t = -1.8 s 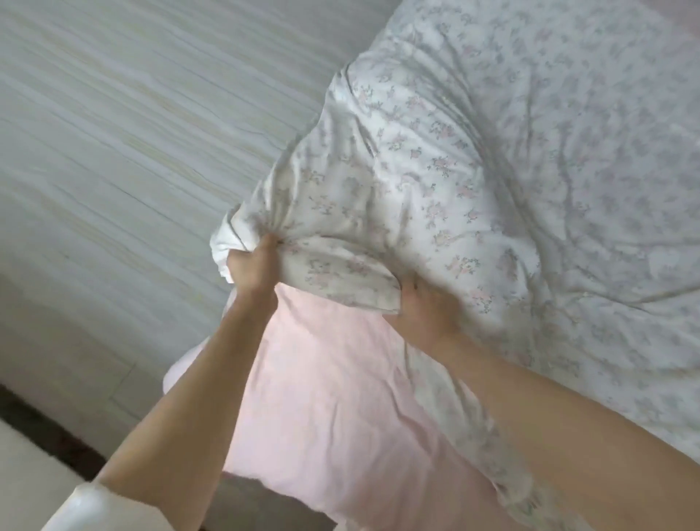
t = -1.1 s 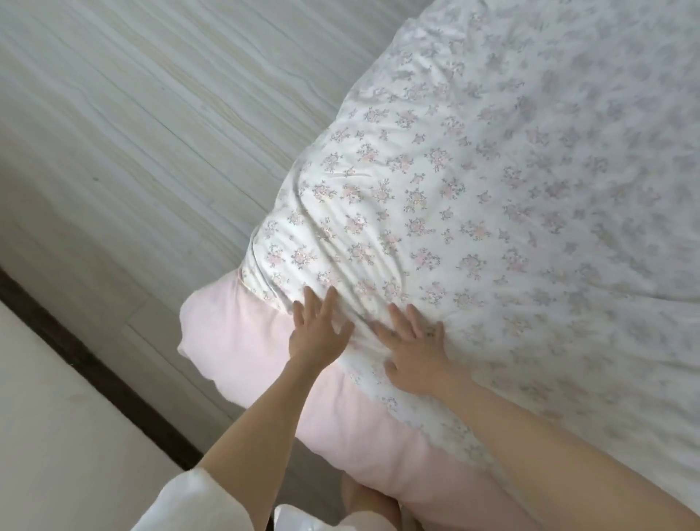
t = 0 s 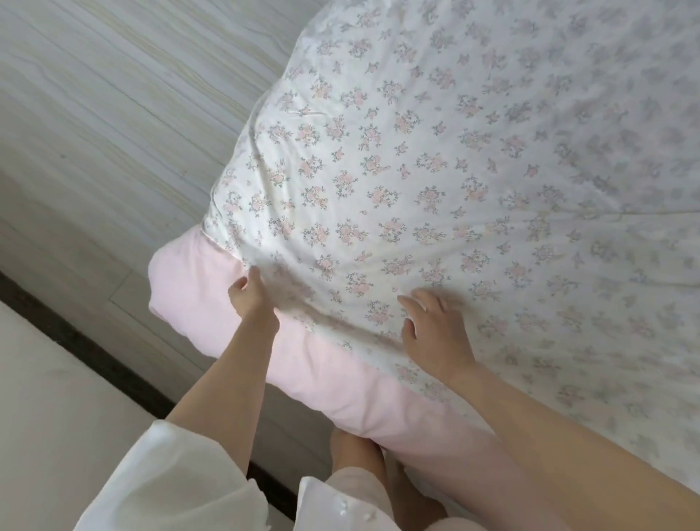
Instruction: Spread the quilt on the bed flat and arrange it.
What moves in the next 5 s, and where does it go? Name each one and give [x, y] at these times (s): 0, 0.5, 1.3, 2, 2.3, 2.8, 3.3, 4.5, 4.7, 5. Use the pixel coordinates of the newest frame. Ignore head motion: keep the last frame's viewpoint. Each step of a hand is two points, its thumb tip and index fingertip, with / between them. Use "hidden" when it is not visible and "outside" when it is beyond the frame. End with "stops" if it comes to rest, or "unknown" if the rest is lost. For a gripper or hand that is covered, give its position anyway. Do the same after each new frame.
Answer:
white floral quilt: [481, 203] [418, 173] [407, 158] [524, 215] [556, 271] [594, 322] [599, 314] outside outside outside
left hand: [257, 270]/[261, 280] [194, 237]/[205, 244] [248, 192]/[224, 183] [403, 332]/[408, 295] [446, 408]/[456, 366] [467, 435]/[442, 432] [524, 427]/[516, 402] outside outside outside
right hand: [408, 319]/[400, 294] [300, 238]/[289, 208] [307, 251]/[286, 237] [469, 382]/[466, 332] [532, 456]/[528, 412] [539, 489]/[527, 477] [579, 518]/[559, 502] outside outside outside

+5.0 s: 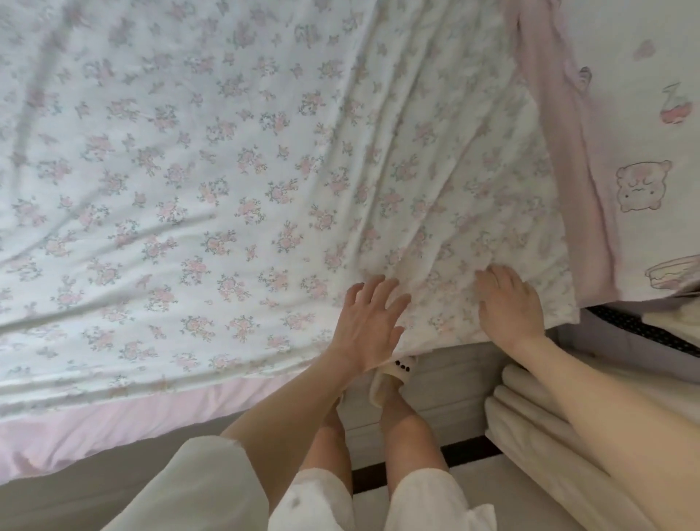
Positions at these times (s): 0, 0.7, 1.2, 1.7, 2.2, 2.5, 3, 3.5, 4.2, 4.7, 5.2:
white floral quilt: [268, 181] [368, 173] [400, 174] [446, 166] [410, 161] [425, 159] [416, 146] [399, 150] [454, 137] [412, 133] [488, 86]
left hand: [399, 329]/[400, 298] [497, 319]/[489, 316] [527, 281]/[524, 267] [559, 283]/[563, 258] [565, 318]/[554, 314] [527, 253]/[528, 223] [540, 253]/[529, 223] [531, 235]/[537, 209] [549, 238]/[537, 197] [506, 226]/[497, 186] [589, 199]/[573, 162]
right hand: [489, 298]/[481, 267] [595, 307]/[570, 299] [562, 295]/[558, 295] [597, 302]/[591, 308] [604, 322]/[587, 323] [595, 248]/[608, 229] [606, 240]/[592, 251] [593, 270]/[582, 263] [618, 270]/[613, 266] [523, 219]/[520, 229] [625, 184]/[606, 184]

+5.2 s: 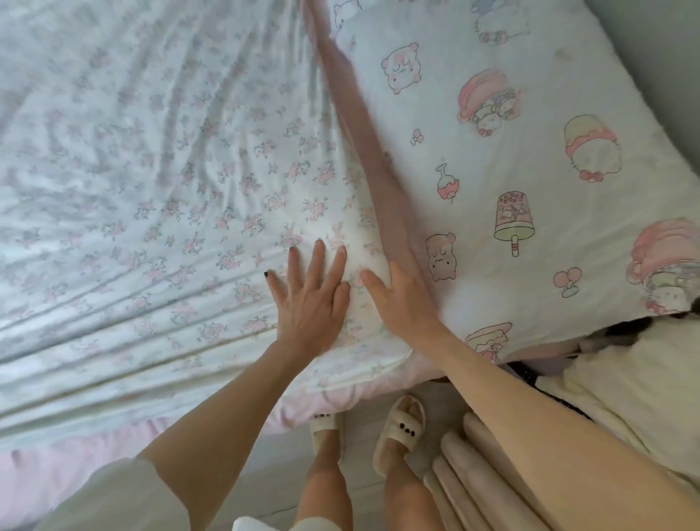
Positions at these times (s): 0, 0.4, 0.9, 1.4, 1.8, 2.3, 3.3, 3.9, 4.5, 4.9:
white floral quilt: [180, 208] [209, 252] [219, 254] [238, 258] [224, 266] [202, 272] [158, 291] [137, 317] [170, 310] [202, 308]
left hand: [344, 281]/[338, 245] [383, 308]/[381, 276] [377, 345]/[370, 302] [382, 367]/[388, 327] [341, 352]/[345, 342] [253, 356]/[286, 366] [201, 418]/[210, 418] [168, 447]/[168, 446] [283, 414]/[284, 416] [295, 436]/[299, 441]
right hand: [365, 267]/[367, 264] [405, 296]/[412, 302] [416, 346]/[420, 344] [462, 386]/[453, 396] [388, 343]/[404, 342] [408, 344]/[392, 314] [330, 391]/[311, 365] [315, 446]/[315, 428] [380, 406]/[370, 405] [390, 412]/[389, 412]

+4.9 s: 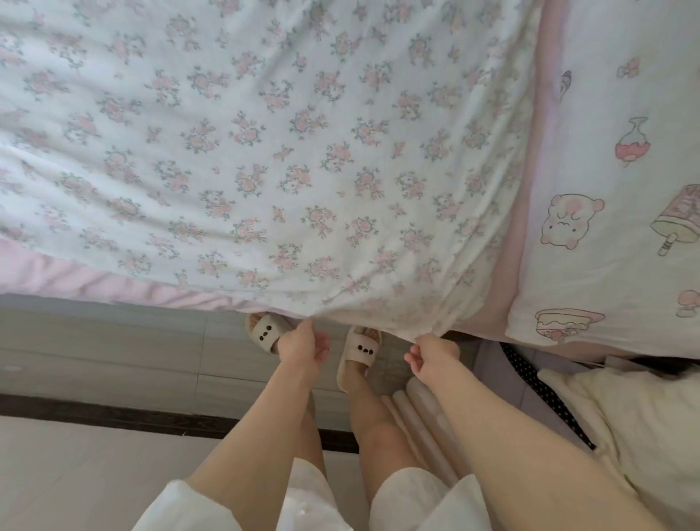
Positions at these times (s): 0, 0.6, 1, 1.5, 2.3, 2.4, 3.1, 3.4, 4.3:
white floral quilt: [279, 148] [266, 121] [217, 102] [79, 54] outside outside outside outside outside
left hand: [312, 324]/[318, 330] [338, 267]/[343, 266] [265, 280]/[265, 294] outside/[5, 232] outside outside outside outside outside
right hand: [415, 343]/[413, 342] [436, 279]/[414, 282] [388, 294]/[384, 309] [112, 222]/[130, 246] outside/[18, 167] outside/[15, 154] outside outside outside

